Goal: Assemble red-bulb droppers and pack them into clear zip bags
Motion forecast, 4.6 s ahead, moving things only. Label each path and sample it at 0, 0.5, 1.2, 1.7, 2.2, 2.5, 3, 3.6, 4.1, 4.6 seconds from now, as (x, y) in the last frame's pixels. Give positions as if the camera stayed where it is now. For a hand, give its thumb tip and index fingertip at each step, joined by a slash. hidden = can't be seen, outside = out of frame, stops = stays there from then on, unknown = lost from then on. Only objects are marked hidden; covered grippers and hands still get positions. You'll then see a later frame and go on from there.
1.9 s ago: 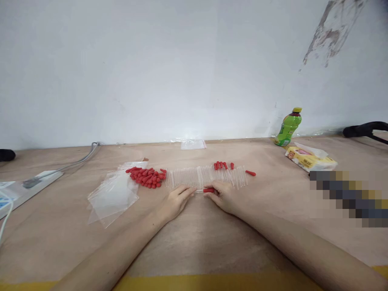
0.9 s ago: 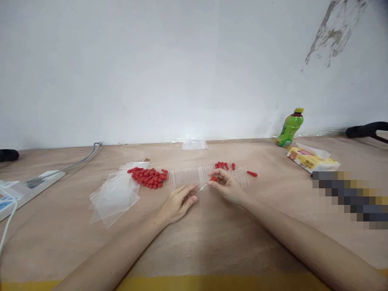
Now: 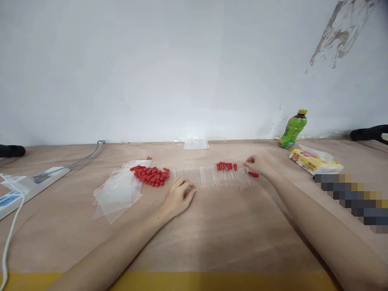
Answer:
red rubber bulb: (253, 175) (256, 175) (220, 174) (210, 187) (211, 191) (210, 193) (211, 194) (217, 176) (227, 164) (226, 163)
clear glass dropper tube: hidden hidden (203, 174) (200, 188) (201, 192) (201, 194) (201, 195) (205, 185) (229, 174) (229, 174)
left hand: (194, 190)/(196, 188) (204, 171)/(197, 173) (198, 177)/(199, 177) (195, 191)/(199, 191) (196, 194)/(199, 196) (196, 196)/(199, 197) (195, 199)/(200, 195) (197, 198)/(201, 187) (198, 197)/(202, 193) (198, 195)/(201, 193)
right hand: (243, 164)/(246, 164) (247, 173)/(252, 175) (217, 177)/(214, 174) (209, 190)/(204, 189) (209, 194)/(204, 193) (209, 197)/(204, 195) (208, 198)/(206, 196) (211, 178)/(211, 171) (226, 159)/(225, 160) (249, 167)/(254, 168)

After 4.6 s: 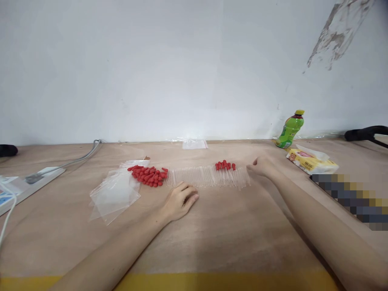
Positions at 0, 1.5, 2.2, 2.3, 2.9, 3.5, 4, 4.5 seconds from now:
red rubber bulb: hidden (193, 188) (196, 196) (197, 197) (194, 195) (194, 199) (206, 176) (233, 166)
clear glass dropper tube: (248, 174) (208, 186) (206, 196) (206, 197) (206, 193) (204, 198) (216, 183) (238, 176)
left hand: (197, 195)/(199, 193) (194, 189)/(198, 189) (199, 197)/(201, 198) (199, 199)/(202, 200) (199, 198)/(201, 197) (200, 201)/(201, 203) (192, 194)/(193, 182) (185, 186)/(184, 184)
right hand: (247, 167)/(252, 168) (213, 191)/(210, 190) (211, 197)/(206, 198) (211, 198)/(205, 198) (214, 196)/(210, 196) (208, 199)/(208, 203) (220, 185)/(219, 189) (232, 170)/(240, 177)

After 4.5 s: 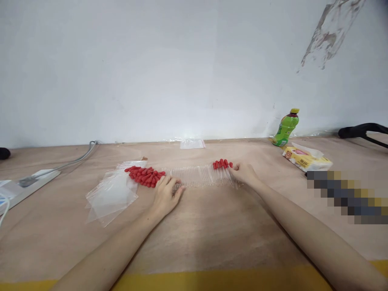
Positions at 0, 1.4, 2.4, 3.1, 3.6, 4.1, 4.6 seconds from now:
red rubber bulb: hidden (162, 169) (189, 186) (190, 190) (191, 193) (192, 197) (191, 198)
clear glass dropper tube: hidden (241, 174) (201, 185) (200, 191) (202, 192) (202, 196) (202, 197)
left hand: (182, 186)/(181, 184) (163, 169)/(165, 171) (194, 190)/(187, 189) (195, 193)/(196, 192) (196, 196)/(197, 194) (197, 199)/(198, 198) (197, 200)/(198, 198)
right hand: (230, 169)/(237, 176) (238, 170)/(242, 174) (208, 190)/(204, 189) (207, 194)/(201, 194) (209, 194)/(205, 195) (208, 195)/(206, 198) (204, 195)/(206, 203)

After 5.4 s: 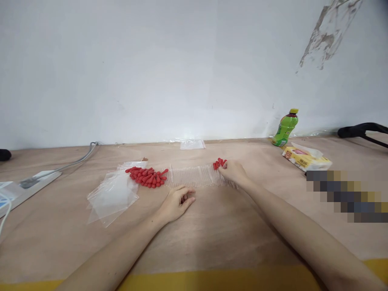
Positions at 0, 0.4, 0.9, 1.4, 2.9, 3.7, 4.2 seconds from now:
red rubber bulb: hidden hidden hidden (161, 163) (187, 190) stops
clear glass dropper tube: hidden hidden hidden (240, 171) (236, 162) (242, 162) (204, 189)
left hand: (194, 198)/(196, 193) (193, 198)/(196, 194) (171, 169)/(169, 169) (169, 161)/(166, 162) (191, 192)/(192, 192) (191, 193)/(191, 191) (194, 195)/(193, 195)
right hand: (221, 167)/(225, 173) (231, 163)/(235, 168) unknown

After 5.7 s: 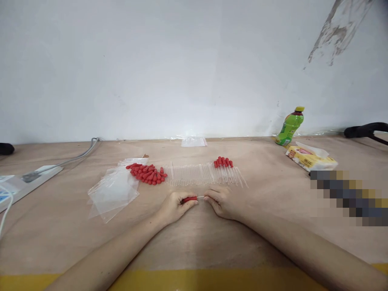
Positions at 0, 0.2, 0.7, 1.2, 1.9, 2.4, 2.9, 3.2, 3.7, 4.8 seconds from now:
red rubber bulb: (190, 199) (191, 199) (191, 198) (238, 160) (235, 163) stops
clear glass dropper tube: (202, 198) (203, 198) (202, 197) (246, 167) (241, 173) stops
red rubber bulb: hidden hidden hidden hidden hidden hidden hidden (168, 156) (195, 186) (192, 191)
clear glass dropper tube: hidden hidden hidden hidden hidden (238, 175) (242, 172) (245, 167) (208, 181) (204, 190)
left hand: (198, 201)/(199, 201) (197, 201)/(200, 200) (197, 200)/(200, 198) (195, 197)/(196, 199) (195, 199)/(196, 199) (162, 164)/(158, 165) (162, 166)/(157, 163) (170, 159)/(166, 160) (197, 187)/(201, 187) (197, 194)/(198, 190)
right hand: (207, 198)/(205, 200) (205, 198)/(205, 201) (205, 197)/(209, 206) (241, 164)/(247, 171) (240, 172)/(245, 174) (239, 175)/(243, 179) (239, 169)/(245, 174) (244, 166)/(246, 170) (215, 185)/(209, 182) (212, 192)/(208, 190)

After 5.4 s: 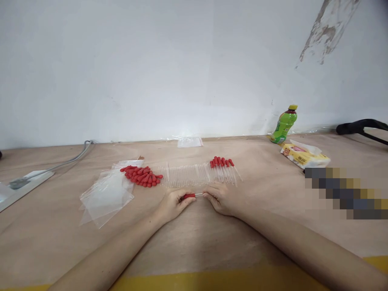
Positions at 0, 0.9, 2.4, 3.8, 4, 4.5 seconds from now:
red rubber bulb: (189, 196) (235, 159) (233, 162) stops
clear glass dropper tube: (200, 195) (241, 168) (239, 173) stops
red rubber bulb: hidden hidden hidden (181, 173) (192, 185) (191, 185)
clear glass dropper tube: hidden hidden (233, 175) (203, 183) stops
left hand: (195, 198)/(196, 197) (191, 195)/(193, 189) (191, 194)/(193, 192) (177, 174)/(179, 173) (189, 184)/(190, 183) (190, 187)/(192, 182)
right hand: (205, 195)/(203, 197) (238, 165)/(241, 170) (233, 173)/(238, 177) (210, 185)/(205, 184) (210, 185)/(206, 184) (207, 188)/(203, 187)

